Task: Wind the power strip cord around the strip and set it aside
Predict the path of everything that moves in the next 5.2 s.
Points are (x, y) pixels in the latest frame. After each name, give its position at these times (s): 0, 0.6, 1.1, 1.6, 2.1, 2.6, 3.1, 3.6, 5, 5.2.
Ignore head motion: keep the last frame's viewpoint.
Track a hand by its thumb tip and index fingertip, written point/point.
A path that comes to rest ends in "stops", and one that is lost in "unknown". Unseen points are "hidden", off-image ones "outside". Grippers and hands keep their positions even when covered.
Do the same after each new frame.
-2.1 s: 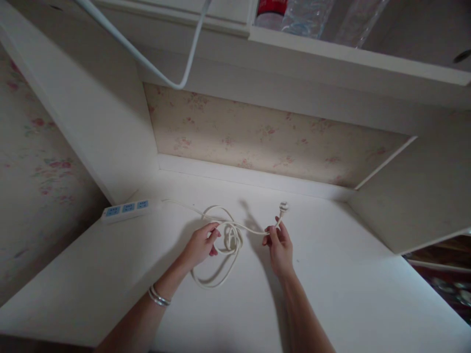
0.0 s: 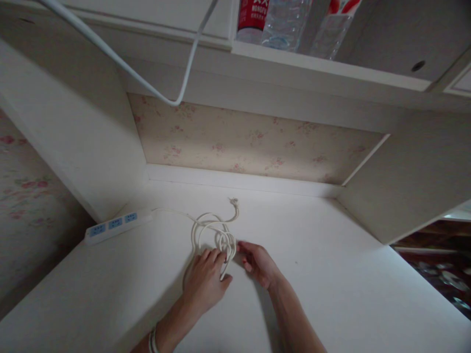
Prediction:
white power strip cord with plug: (222, 240) (222, 232) (220, 233) (222, 235) (221, 238) (222, 238) (223, 235) (222, 237) (217, 234) (214, 234)
left hand: (228, 276)/(230, 261) (220, 249)/(222, 244) (214, 245)/(214, 240) (214, 247)/(214, 242) (213, 246)/(218, 240) (221, 245)/(221, 241) (217, 241)/(217, 240) (212, 239)/(213, 239) (215, 237)/(217, 236) (209, 235)/(210, 235)
right hand: (240, 243)/(237, 246) (228, 246)/(221, 245) (224, 246)/(218, 244) (222, 251)/(215, 251) (231, 241)/(226, 243) (233, 238)/(228, 243) (235, 240)/(239, 246) (239, 241)/(239, 240) (226, 250)/(224, 257) (227, 255)/(224, 264)

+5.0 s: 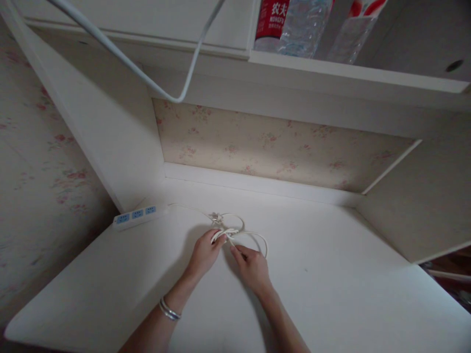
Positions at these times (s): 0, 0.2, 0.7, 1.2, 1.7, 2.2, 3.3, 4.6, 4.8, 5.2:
left hand: (225, 234)/(227, 234) (219, 232)/(220, 233) (215, 229)/(216, 230) (216, 229)/(216, 232) (223, 233)/(222, 234) (221, 233)/(222, 231) (229, 250)/(233, 237) (232, 247)/(225, 230) unknown
right hand: (234, 248)/(232, 255) (236, 252)/(232, 261) (237, 254)/(235, 266) (244, 249)/(242, 260) (231, 243)/(223, 251) (228, 257)/(230, 260) (315, 241)/(307, 248) (249, 239)/(248, 234) (238, 241)/(239, 233) (238, 249)/(233, 238)

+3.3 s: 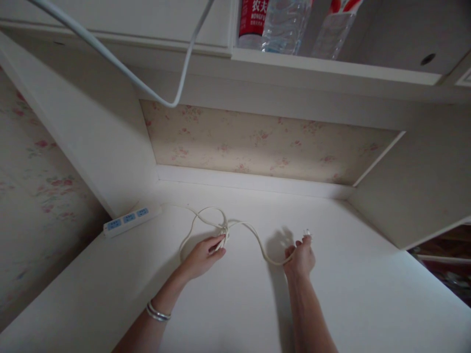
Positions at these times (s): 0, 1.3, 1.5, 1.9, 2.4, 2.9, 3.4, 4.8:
white power strip cord with plug: (224, 231) (221, 237) (224, 237) (225, 240) (225, 237) (229, 237) (231, 240) (234, 244)
left hand: (224, 249)/(228, 236) (228, 246)/(220, 229) unknown
right hand: (308, 235)/(301, 242) (243, 237)/(243, 232) (233, 240)/(234, 232) (234, 247)/(228, 238) (234, 241)/(235, 233) (239, 236)/(242, 233) (241, 237)/(240, 236) (247, 235)/(246, 237)

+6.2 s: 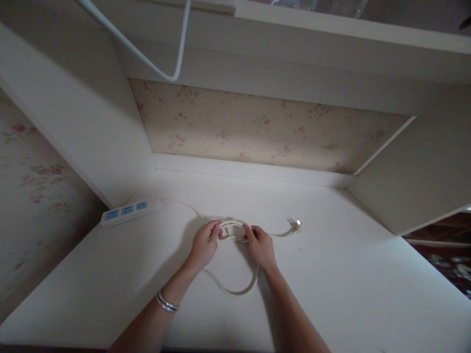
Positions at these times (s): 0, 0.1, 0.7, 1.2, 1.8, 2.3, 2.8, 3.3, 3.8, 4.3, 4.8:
left hand: (220, 225)/(224, 227) (221, 225)/(224, 228) (236, 246)/(231, 260) (233, 239)/(230, 271) (239, 244)/(239, 253) (240, 288)/(231, 291) (245, 243)/(242, 254) (243, 251)/(246, 246) (234, 244)/(230, 255) (224, 231)/(224, 239) (225, 236)/(226, 239)
right hand: (248, 226)/(245, 235) (251, 224)/(247, 234) (261, 221)/(256, 225) (257, 221)/(252, 223) (245, 224)/(240, 226) (252, 221)/(248, 226) (245, 224)/(242, 227) (254, 218)/(250, 223) (259, 217)/(256, 219) (255, 219)/(256, 216) (254, 220)/(259, 212)

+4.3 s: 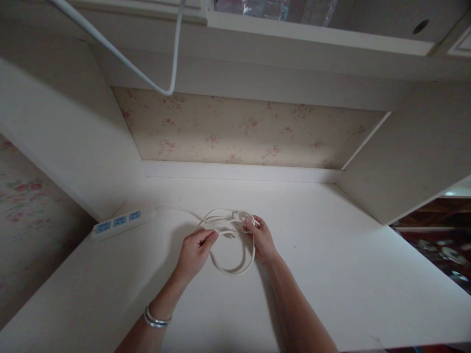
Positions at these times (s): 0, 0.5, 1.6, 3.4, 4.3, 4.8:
white power strip cord with plug: (230, 229) (229, 229) (225, 224) (220, 226) stops
left hand: (217, 234)/(217, 243) (218, 240)/(220, 243) (205, 231)/(205, 233) unknown
right hand: (248, 220)/(249, 217) (247, 222)/(251, 212) (253, 220)/(252, 214) (233, 228)/(231, 230) (236, 241)/(233, 234) (236, 240)/(230, 229)

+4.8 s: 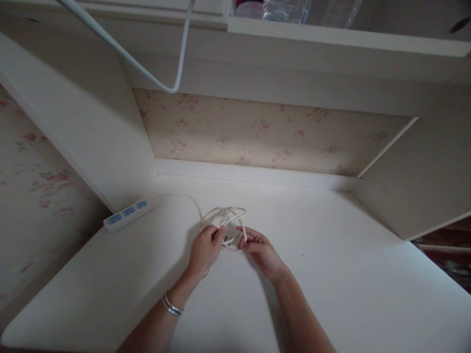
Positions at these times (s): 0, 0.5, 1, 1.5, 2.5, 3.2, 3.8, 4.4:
white power strip cord with plug: (227, 228) (225, 230) (224, 228) (221, 227) (223, 229) (223, 232) (221, 234) (222, 237)
left hand: (223, 229)/(221, 239) (217, 227)/(219, 226) (217, 226)/(215, 237) (212, 223)/(209, 236) (214, 225)/(212, 238) (217, 227)/(212, 243) stops
right hand: (242, 242)/(236, 230) (238, 248)/(233, 244) (241, 240)/(234, 244) (260, 224)/(245, 231) (266, 226)/(257, 229) (263, 227)/(257, 226) (269, 242)/(269, 254) (252, 244)/(246, 251)

